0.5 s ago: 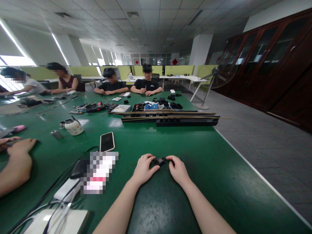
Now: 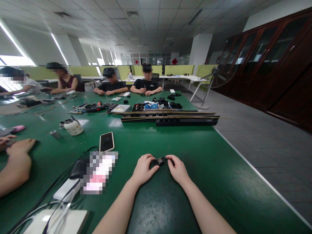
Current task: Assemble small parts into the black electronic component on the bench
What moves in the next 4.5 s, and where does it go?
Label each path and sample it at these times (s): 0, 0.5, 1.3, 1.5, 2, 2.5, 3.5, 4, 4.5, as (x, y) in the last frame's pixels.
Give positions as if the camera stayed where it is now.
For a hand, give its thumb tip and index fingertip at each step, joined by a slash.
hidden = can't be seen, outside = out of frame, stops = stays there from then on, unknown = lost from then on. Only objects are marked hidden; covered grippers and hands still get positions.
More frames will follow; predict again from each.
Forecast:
small circuit board with switches: (160, 161) (160, 163) (162, 161) (163, 160) (165, 159) (168, 157) stops
right hand: (169, 161)/(165, 158) (163, 168)/(160, 162) (164, 165)/(163, 161) (165, 163)/(164, 160) (166, 162)/(165, 157) (169, 159)/(168, 155) (169, 158)/(169, 155) unknown

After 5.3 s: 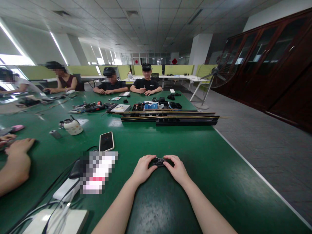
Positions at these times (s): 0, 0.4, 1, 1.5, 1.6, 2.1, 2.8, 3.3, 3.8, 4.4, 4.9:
right hand: (165, 162)/(163, 158) (162, 167)/(159, 162) (162, 167)/(160, 163) (162, 166)/(160, 163) (162, 166)/(160, 163) (163, 164)/(160, 162) (162, 168)/(160, 163) (163, 168)/(161, 160) (165, 167)/(162, 159) (165, 166)/(163, 155) (167, 163)/(165, 154)

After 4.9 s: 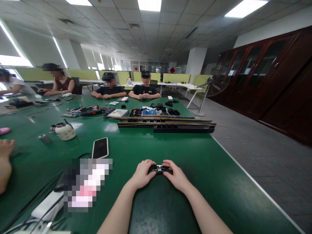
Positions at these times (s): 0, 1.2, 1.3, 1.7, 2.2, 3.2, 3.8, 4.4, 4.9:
small circuit board with switches: (160, 168) (160, 167) (161, 167) (160, 166) (160, 167) (160, 169) (161, 169) (162, 166) (168, 160)
right hand: (165, 173)/(163, 162) (168, 169)/(163, 163) (168, 169)/(162, 163) (168, 169)/(162, 163) (169, 169)/(162, 163) (162, 174)/(160, 170) (162, 174)/(160, 170) (164, 168)/(163, 165) (167, 163)/(167, 160)

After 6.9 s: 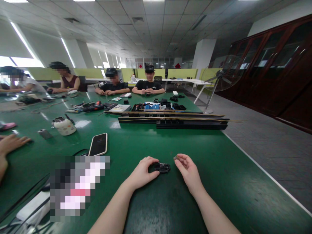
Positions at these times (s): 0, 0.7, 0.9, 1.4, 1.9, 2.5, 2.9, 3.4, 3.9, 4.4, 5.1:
small circuit board with switches: (175, 158) (165, 166) (163, 168) (163, 165) (163, 165) (163, 166) stops
right hand: (175, 159)/(177, 156) (167, 169)/(165, 164) (165, 174)/(162, 169) (168, 174)/(165, 162) (169, 171)/(166, 162) (174, 168)/(167, 163) (175, 166)/(168, 162) (175, 166)/(168, 163) (174, 164)/(168, 162) (171, 165)/(167, 163) (166, 174)/(164, 167)

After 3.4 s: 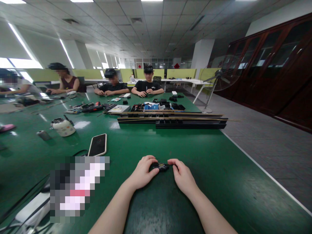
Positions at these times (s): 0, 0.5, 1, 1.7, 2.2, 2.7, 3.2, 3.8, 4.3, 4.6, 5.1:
small circuit board with switches: (162, 166) (162, 166) (163, 166) (162, 168) (162, 168) (163, 168) (168, 163) (174, 157) stops
left hand: (157, 170)/(159, 164) (158, 172)/(160, 161) (158, 169)/(159, 162) (159, 174)/(159, 162) (160, 177)/(160, 162) (158, 175)/(159, 165) stops
right hand: (174, 165)/(167, 162) (173, 164)/(167, 162) (170, 164)/(166, 162) (165, 173)/(163, 167) (164, 175)/(163, 169) (165, 173)/(164, 169) (169, 165)/(168, 163) (175, 158)/(174, 155) stops

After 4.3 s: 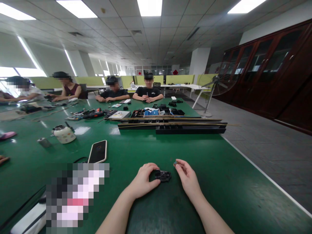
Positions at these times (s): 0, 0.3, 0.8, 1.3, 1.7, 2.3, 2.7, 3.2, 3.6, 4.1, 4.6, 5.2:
small circuit board with switches: (175, 163) (175, 163) (175, 163) (175, 163) (177, 162) (178, 160) (177, 162) (165, 172) (163, 176) stops
right hand: (176, 164)/(175, 161) (175, 164)/(175, 161) (176, 164)/(175, 161) (177, 163)/(176, 161) (178, 163)/(178, 160) (178, 162)/(179, 160) (176, 164)/(177, 161) (167, 175)/(165, 170) (165, 182)/(161, 176) (165, 183)/(162, 175) (166, 183)/(163, 172) (166, 182)/(163, 172)

